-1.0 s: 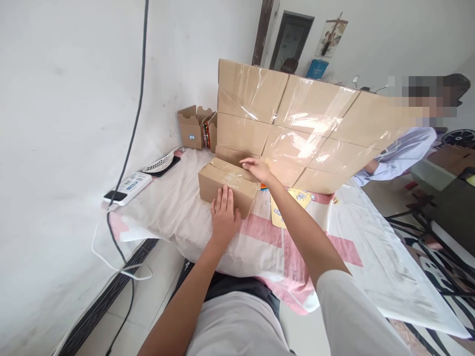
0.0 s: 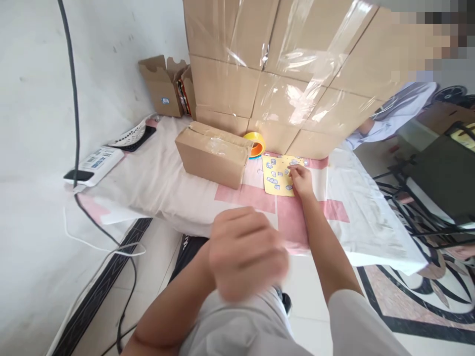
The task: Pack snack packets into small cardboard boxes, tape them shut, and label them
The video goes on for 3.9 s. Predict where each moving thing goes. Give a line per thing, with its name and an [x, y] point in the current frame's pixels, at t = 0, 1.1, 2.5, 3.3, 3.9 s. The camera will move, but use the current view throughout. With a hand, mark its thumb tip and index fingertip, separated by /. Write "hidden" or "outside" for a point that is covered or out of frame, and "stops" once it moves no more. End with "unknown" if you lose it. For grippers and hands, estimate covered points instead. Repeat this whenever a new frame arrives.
small blue and white label sticker: hidden [263, 175] [240, 196] [244, 196] [242, 169]
small white sticker backing: hidden hidden [242, 196] [260, 191] [299, 211]
left hand: [258, 244]/[251, 260] [231, 202]/[235, 200] [238, 195]/[237, 201] [243, 195]/[242, 202] [275, 183]/[270, 179]
right hand: [293, 170]/[288, 169] [268, 171]/[267, 167] [244, 198]/[244, 195] [265, 193]/[261, 195] [304, 211]/[303, 210]

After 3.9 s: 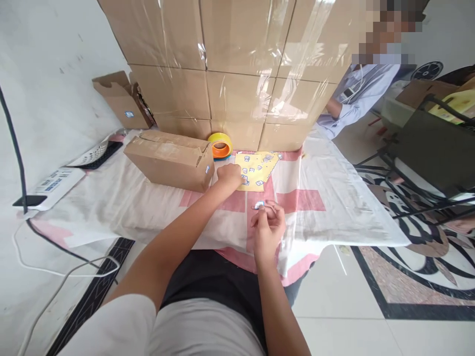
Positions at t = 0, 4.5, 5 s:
left hand: [246, 180]/[240, 176] [124, 155]/[148, 158] [125, 154]/[151, 158]

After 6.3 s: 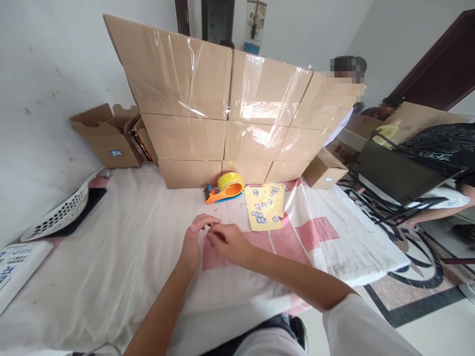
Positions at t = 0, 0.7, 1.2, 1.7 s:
right hand: [213, 235]/[213, 242] [295, 198]/[294, 197] [297, 200]/[294, 192] [297, 201]/[300, 206]

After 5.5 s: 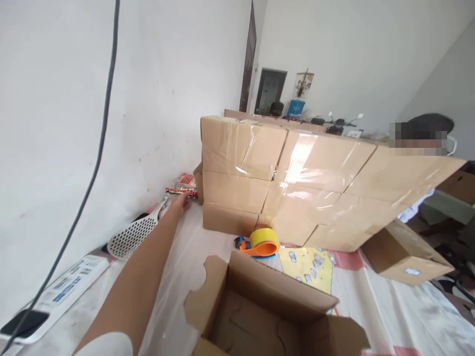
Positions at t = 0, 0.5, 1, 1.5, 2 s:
small cardboard box with notched flaps: [271, 316] [271, 316] [253, 353] [265, 335] outside
red and clear snack packet: [183, 187] [137, 191] [259, 276] outside outside
left hand: [193, 181]/[191, 180] [120, 210]/[112, 189] [215, 258]/[204, 257] [226, 352]/[243, 302] outside

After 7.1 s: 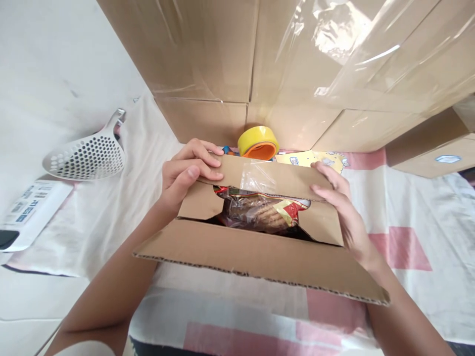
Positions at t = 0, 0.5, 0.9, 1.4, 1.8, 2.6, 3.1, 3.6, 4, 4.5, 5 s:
small cardboard box with notched flaps: [260, 218] [260, 201] [256, 199] [257, 200] [254, 204] [257, 205] [254, 206] stops
left hand: [197, 167]/[221, 180] [201, 179]/[219, 177] [206, 181]/[212, 198] [207, 183]/[213, 201] [209, 181]/[215, 199] [203, 177]/[220, 182] stops

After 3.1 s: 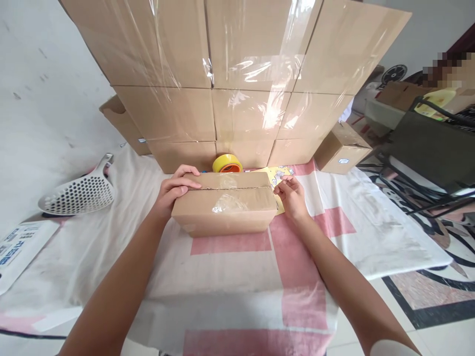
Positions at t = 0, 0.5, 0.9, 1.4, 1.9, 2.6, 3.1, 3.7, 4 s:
right hand: [278, 183]/[283, 179] [280, 181]/[285, 176] [283, 180]/[288, 175] [288, 180]/[295, 172] [290, 182]/[297, 176] [306, 167]/[304, 182] [297, 178]/[300, 178] [296, 171]/[295, 184] [252, 157]/[244, 175]

